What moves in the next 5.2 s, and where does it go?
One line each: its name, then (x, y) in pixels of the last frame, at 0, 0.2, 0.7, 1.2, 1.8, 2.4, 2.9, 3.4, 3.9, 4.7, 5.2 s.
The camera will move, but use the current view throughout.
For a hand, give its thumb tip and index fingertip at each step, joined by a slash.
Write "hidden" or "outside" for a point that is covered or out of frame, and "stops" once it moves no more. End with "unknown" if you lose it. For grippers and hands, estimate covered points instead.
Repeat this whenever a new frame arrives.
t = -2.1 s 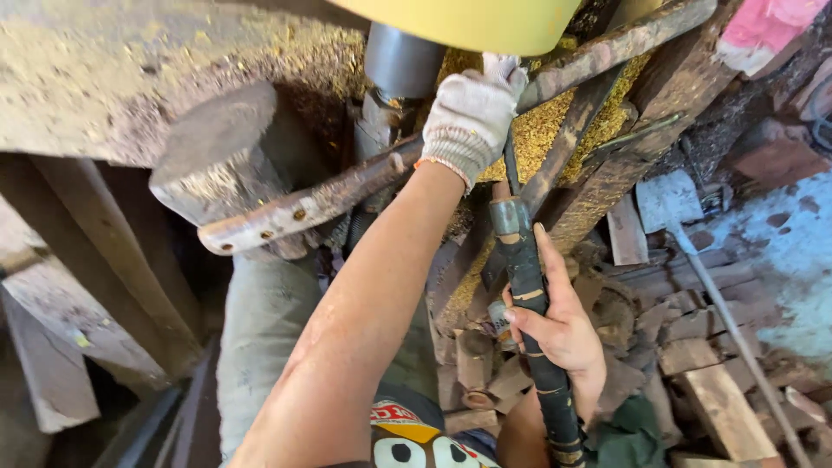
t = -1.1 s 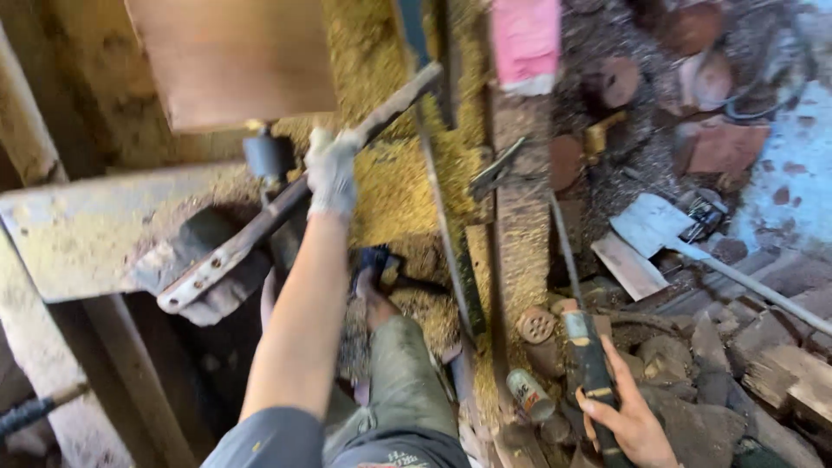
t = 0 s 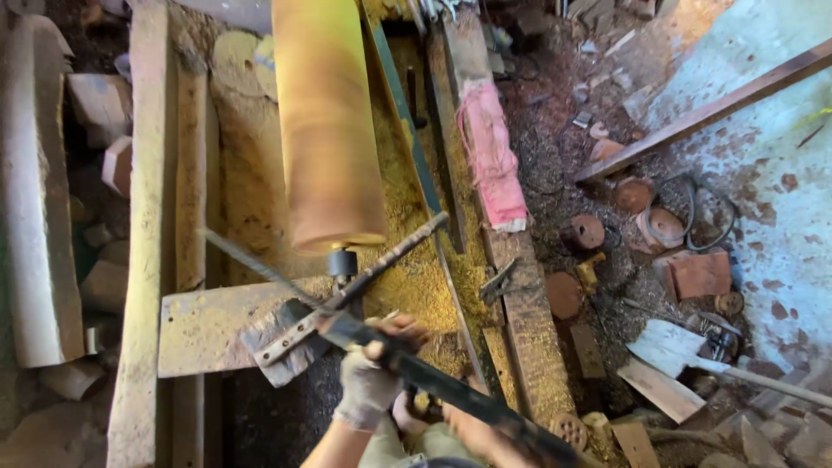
long turning chisel with black-taped handle: (397, 361) (407, 356) (476, 363) (622, 295) (591, 140) (550, 40) outside outside outside outside outside
left hand: (380, 350)/(397, 332) (362, 334)/(372, 328) (442, 339)/(456, 334) (615, 308)/(594, 281) (582, 156)/(579, 156) (589, 87)/(577, 89) (486, 45)/(473, 42) outside outside outside outside
right hand: (446, 405)/(440, 398) (477, 450)/(482, 425) outside/(566, 443) (596, 411)/(597, 393) (632, 247)/(621, 233) (595, 159)/(589, 161) (497, 65)/(493, 63) (458, 13)/(459, 16) outside outside outside

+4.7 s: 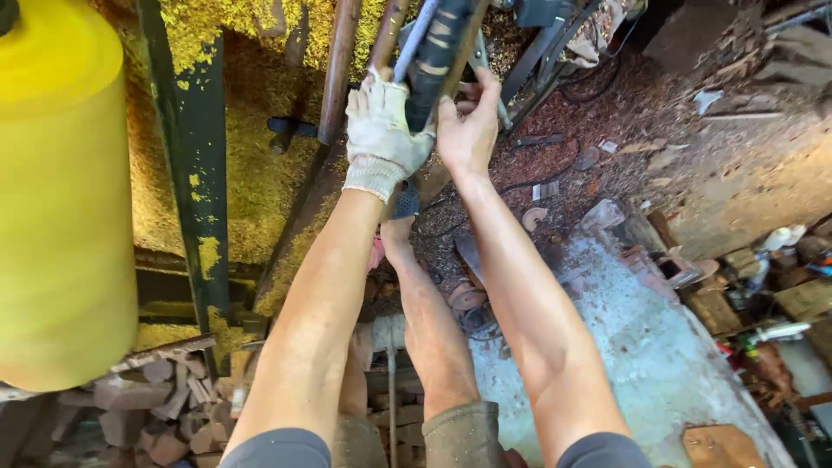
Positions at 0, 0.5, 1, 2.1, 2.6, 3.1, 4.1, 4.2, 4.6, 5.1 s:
long turning chisel with black-taped handle: (438, 55) (428, 94) (428, 94) (428, 94) (428, 94) (428, 94) (428, 94) (428, 94) (428, 94) hidden
flat steel scraper blade: hidden hidden hidden hidden hidden hidden hidden hidden (432, 68) (356, 285)
turning tool with brown wooden handle: (339, 62) (298, 66) (258, 75) (304, 109) (283, 122) (261, 156) (261, 156) (261, 156) (261, 156) hidden
turning tool with long plain wooden handle: (464, 52) (445, 114) (445, 114) (445, 114) (445, 114) hidden hidden hidden hidden hidden
left hand: (426, 120)/(399, 83) (304, 127)/(285, 121) (253, 117)/(217, 125) (298, 146)/(270, 129) (288, 158)/(265, 142) (320, 202)/(273, 181) (334, 301)/(315, 285) (338, 303)/(318, 287) (323, 309)/(305, 297) (289, 342)/(279, 336)
right hand: (442, 100)/(476, 67) (373, 160)/(361, 125) (376, 119)/(376, 65) (396, 70)/(417, 54) (401, 99)/(424, 56) (388, 68)/(444, 61) unknown

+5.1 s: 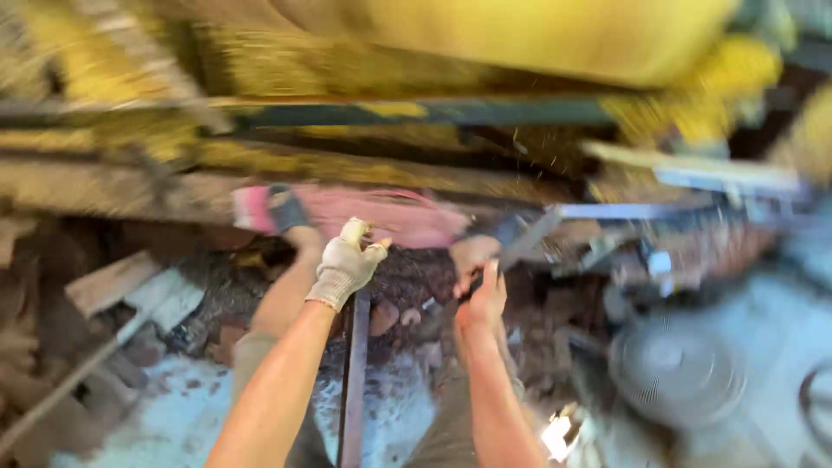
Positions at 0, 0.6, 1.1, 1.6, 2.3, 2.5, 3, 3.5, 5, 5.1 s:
flat steel scraper blade: (517, 250) (362, 84) (322, 140) (184, 154) (100, 270) (36, 239) (170, 116) (227, 85) (254, 57) (253, 56)
left hand: (382, 242)/(368, 228) (40, 292)/(44, 308) outside outside outside outside (117, 32)/outside (297, 43)/(281, 42) (319, 8)/(302, 13) (321, 13)/(313, 14)
right hand: (495, 262)/(477, 266) (360, 137)/(359, 146) (318, 164)/(321, 167) (168, 187)/(175, 184) (74, 272)/(125, 279) (9, 243)/(67, 244) (145, 123)/(193, 117) (183, 103)/(224, 101) (230, 70)/(255, 65) (229, 70)/(253, 64)

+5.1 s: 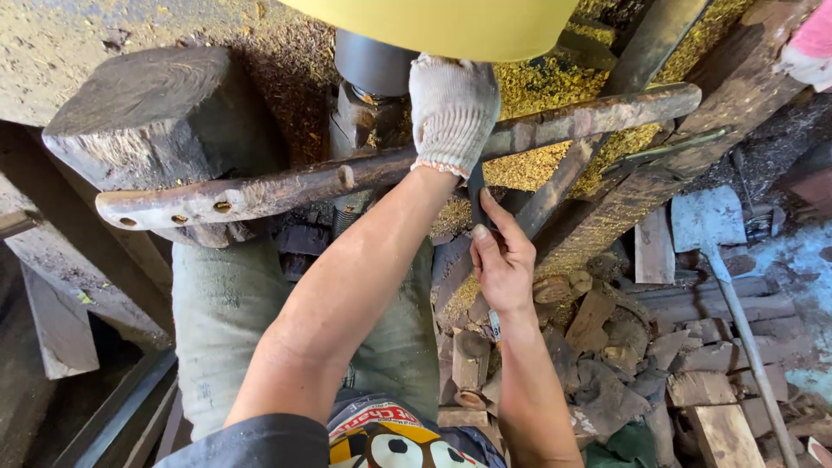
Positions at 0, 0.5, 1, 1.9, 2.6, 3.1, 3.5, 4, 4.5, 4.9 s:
flat steel scraper blade: (476, 189) (475, 183) (474, 180) (506, 186) (515, 177) (501, 167) (502, 165) (509, 162) (517, 158) (523, 158)
left hand: (479, 59)/(470, 70) (480, 49)/(472, 62) (482, 56)/(472, 58) (505, 40)/(523, 50) (506, 32)/(502, 44) (496, 37)/(496, 48) (508, 40)/(506, 51) (522, 40)/(517, 48) (533, 35)/(528, 48) (549, 36)/(546, 47)
right hand: (476, 230)/(484, 196) (473, 226)/(482, 194) (470, 225)/(482, 195) (503, 251)/(523, 216) (524, 237)/(528, 201) (508, 234)/(513, 203) (506, 230)/(514, 200) (509, 228)/(518, 202) (513, 229)/(521, 206) (514, 230)/(525, 207)

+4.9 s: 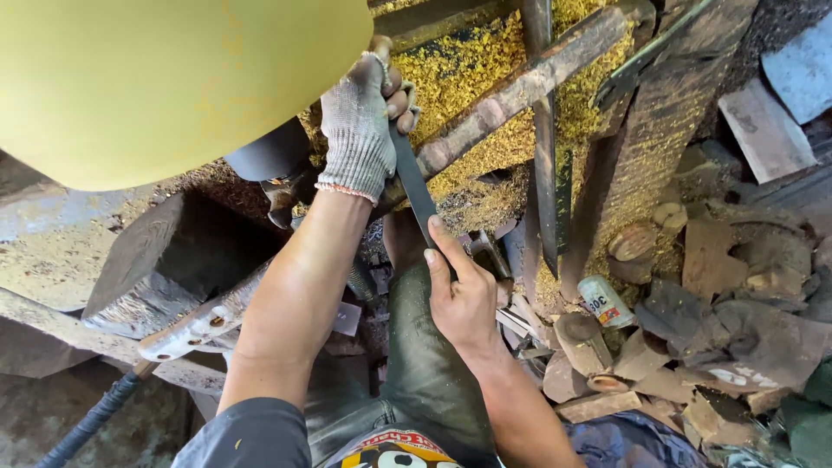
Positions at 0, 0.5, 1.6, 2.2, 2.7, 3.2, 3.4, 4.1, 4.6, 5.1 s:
flat steel scraper blade: (411, 175) (420, 165) (415, 175) (415, 179) (414, 178) (390, 176) (382, 175) (389, 180) (388, 183) (394, 192)
left hand: (373, 47)/(383, 54) (401, 41)/(398, 58) (379, 44)/(387, 54) (371, 50)/(365, 61) (364, 58)/(334, 64) (364, 54)/(376, 52) (352, 40)/(374, 50) (356, 43)/(364, 63) (344, 46)/(353, 64) (349, 62)/(360, 81)
right hand: (431, 252)/(435, 222) (440, 250)/(444, 222) (434, 251)/(439, 223) (440, 252)/(439, 220) (447, 251)/(444, 217) (410, 273)/(410, 228) (394, 266)/(394, 231) (408, 259)/(407, 227) (412, 261)/(412, 225) (421, 263)/(417, 225)

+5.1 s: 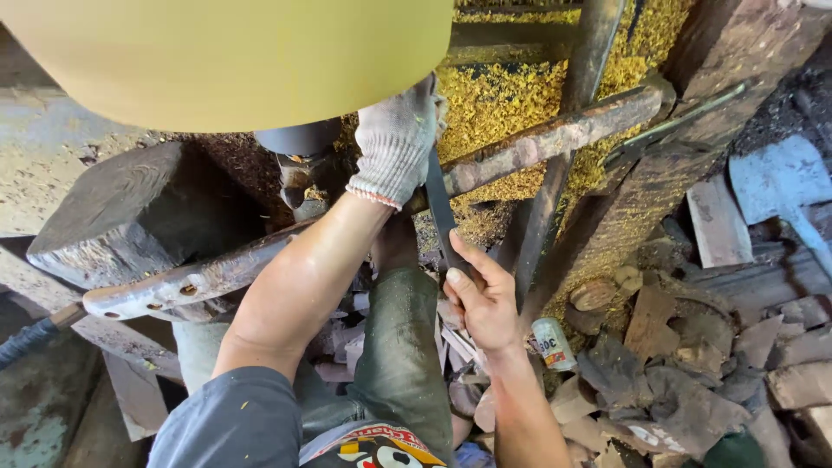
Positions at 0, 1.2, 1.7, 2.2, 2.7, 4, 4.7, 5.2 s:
flat steel scraper blade: (439, 202) (423, 207) (424, 215) (424, 209) (427, 204) (441, 200) (452, 214) (464, 218)
left hand: (430, 69)/(431, 89) (409, 99)/(396, 109) (400, 98)/(392, 88) (400, 87)/(397, 94) (381, 61)/(412, 67) (427, 65)/(429, 87) (445, 79)/(453, 100) (473, 91)/(479, 109)
right hand: (451, 274)/(454, 237) (428, 273)/(431, 232) (439, 273)/(436, 235) (432, 273)/(431, 233) (436, 269)/(439, 232) (443, 270)/(447, 240) (452, 279)/(457, 251) (461, 288)/(468, 261)

